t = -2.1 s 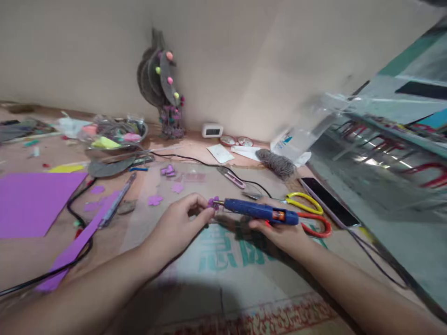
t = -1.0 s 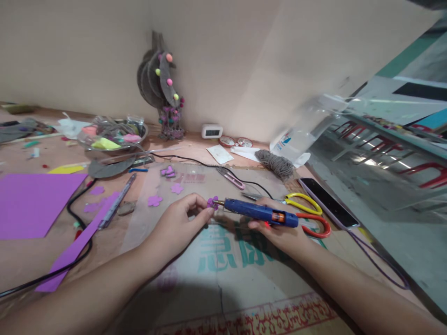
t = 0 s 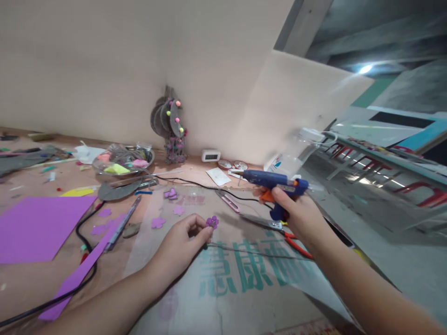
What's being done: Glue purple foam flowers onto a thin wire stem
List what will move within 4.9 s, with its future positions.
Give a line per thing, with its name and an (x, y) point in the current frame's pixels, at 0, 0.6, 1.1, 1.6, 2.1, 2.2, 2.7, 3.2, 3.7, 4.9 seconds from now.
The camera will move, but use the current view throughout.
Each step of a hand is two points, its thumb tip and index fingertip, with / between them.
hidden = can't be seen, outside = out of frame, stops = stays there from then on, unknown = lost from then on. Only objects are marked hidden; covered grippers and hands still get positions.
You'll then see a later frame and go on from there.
blue hot glue gun: (275, 181) (239, 171) stops
purple foam flower: (212, 222) (212, 223) (214, 224) (218, 225) (216, 232) (217, 230) (221, 235) (222, 239) (217, 229) (214, 228)
thin gray twine stem: (244, 251) (244, 251) (244, 251) (231, 248) (217, 245) (217, 245) (211, 243) (215, 250) (214, 248) (217, 245)
left hand: (211, 227)/(207, 235) (211, 227)/(208, 235) (212, 230)/(209, 237) (215, 235)/(214, 224) (210, 228)/(208, 235) (210, 228)/(207, 235) (210, 225)/(211, 229) (217, 236)/(217, 242) (211, 231)/(211, 240) (211, 228)/(210, 239)
right hand: (271, 187)/(260, 190) (242, 175)/(245, 171) (222, 223)/(219, 225) (224, 225)/(225, 232) (222, 231)/(223, 238) (224, 229)/(223, 236) (227, 229)/(226, 238) (226, 228)/(227, 236) (225, 225)/(220, 218) (219, 235)/(220, 243)

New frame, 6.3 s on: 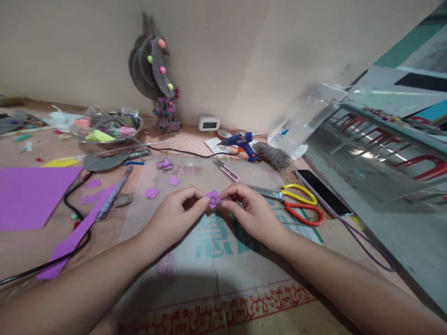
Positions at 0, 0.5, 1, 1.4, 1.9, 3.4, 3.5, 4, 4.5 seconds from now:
left hand: (207, 199)/(208, 209) (211, 201)/(211, 211) (214, 203)/(213, 209) (213, 206)/(211, 210) (206, 192)/(209, 190) (211, 202)/(210, 210) (211, 202)/(209, 210) (204, 190)/(210, 199) (205, 190)/(199, 198)

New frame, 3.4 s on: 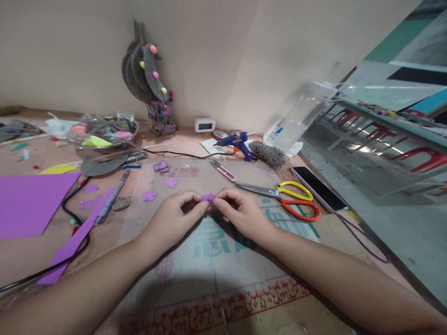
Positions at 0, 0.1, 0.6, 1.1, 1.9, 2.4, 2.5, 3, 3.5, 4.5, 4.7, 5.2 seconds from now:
thin gray twine stem: hidden hidden (208, 213) (205, 214) (207, 215) hidden hidden hidden (216, 205) (215, 199) (215, 199) (219, 199)
left hand: (207, 202)/(207, 210) (207, 202)/(206, 210) (200, 191)/(206, 199) (200, 191)/(195, 199) (204, 193)/(204, 206) (207, 201)/(207, 209) (208, 199)/(207, 210) (206, 200)/(205, 210) stops
right hand: (213, 201)/(212, 207) (212, 203)/(212, 207) (213, 202)/(216, 205) (212, 203)/(214, 208) (212, 202)/(215, 208) (209, 207)/(211, 210) (209, 205)/(211, 210) (211, 204)/(213, 206) (217, 194)/(213, 203) (223, 196)/(221, 200) (221, 198)/(222, 201) (212, 205)/(211, 189)

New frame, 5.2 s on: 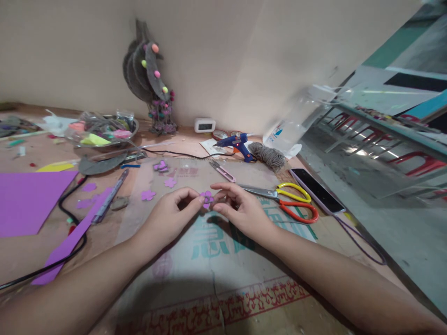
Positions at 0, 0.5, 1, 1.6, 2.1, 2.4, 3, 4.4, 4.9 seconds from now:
purple foam flower: (207, 198) (207, 200) (207, 198) (208, 201) (208, 201) (210, 200) (209, 200) (200, 188) (199, 187)
left hand: (205, 197)/(203, 208) (205, 199)/(204, 209) (204, 196)/(203, 207) (205, 199)/(203, 209) (205, 201)/(206, 211) (205, 198)/(208, 210) (208, 202)/(210, 209) (196, 187)/(198, 198) (195, 185)/(195, 198)
right hand: (212, 205)/(210, 189) (219, 198)/(219, 206) (212, 209)/(213, 188) (219, 202)/(214, 205) (216, 200)/(213, 204) (215, 199)/(213, 204) (214, 200)/(212, 204) (223, 171)/(220, 172) (230, 183)/(219, 181)

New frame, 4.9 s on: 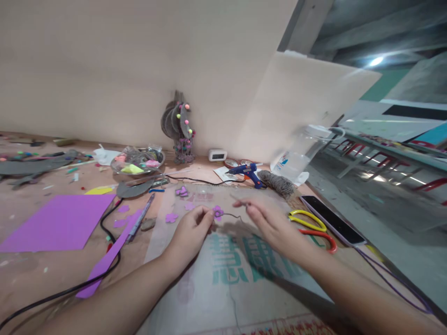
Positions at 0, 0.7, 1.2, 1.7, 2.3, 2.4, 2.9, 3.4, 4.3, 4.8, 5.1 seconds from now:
purple foam flower: (218, 212) (218, 212) (220, 215) (220, 217) (222, 219) (221, 217) (230, 228) (231, 230) stops
pink thread snips: (241, 202) (232, 219) (229, 221) (228, 222) (241, 209) (236, 210) stops
thin gray twine stem: (236, 217) (232, 228) hidden hidden (237, 225) (235, 224) (230, 248) stops
left hand: (215, 210)/(214, 222) (214, 211)/(213, 223) (216, 214)/(215, 225) (217, 214)/(215, 226) (218, 214)/(216, 225) (216, 215)/(215, 225) (224, 225)/(226, 233) (229, 232)/(228, 240) stops
right hand: (246, 209)/(235, 207) (239, 226)/(229, 216) (235, 229)/(227, 220) (235, 229)/(227, 219) (244, 215)/(237, 201) (243, 216)/(237, 202) (231, 233)/(229, 233) (235, 229)/(235, 235) (236, 229)/(234, 234) (236, 229)/(236, 240) (234, 231)/(233, 233)

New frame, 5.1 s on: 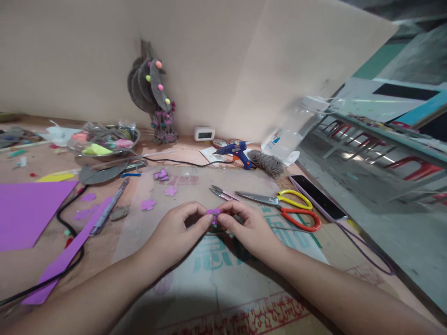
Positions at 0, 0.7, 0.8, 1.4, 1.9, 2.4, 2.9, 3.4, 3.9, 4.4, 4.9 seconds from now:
purple foam flower: (214, 217) (213, 212) (215, 213) (212, 215) (214, 210) (198, 194) stops
thin gray twine stem: (214, 234) (214, 234) (214, 234) (214, 234) (214, 234) (206, 235) (210, 220) (211, 221) (209, 221) (199, 224) (215, 208)
left hand: (210, 216)/(209, 225) (209, 210)/(210, 220) (210, 213)/(211, 221) (211, 213)/(213, 220) (211, 210)/(211, 219) (195, 193)/(195, 204) (197, 194)/(196, 207) (194, 192)/(194, 205) (197, 194)/(197, 203) (194, 195)/(198, 203) (195, 195)/(194, 207)
right hand: (218, 215)/(216, 218) (218, 209)/(219, 217) (220, 208)/(220, 217) (219, 210)/(217, 218) (219, 208)/(220, 217) (207, 241)/(209, 221) (221, 218)/(222, 220) (225, 214)/(222, 221) (212, 235)/(215, 214) (204, 222)/(203, 226) (224, 202)/(222, 213)

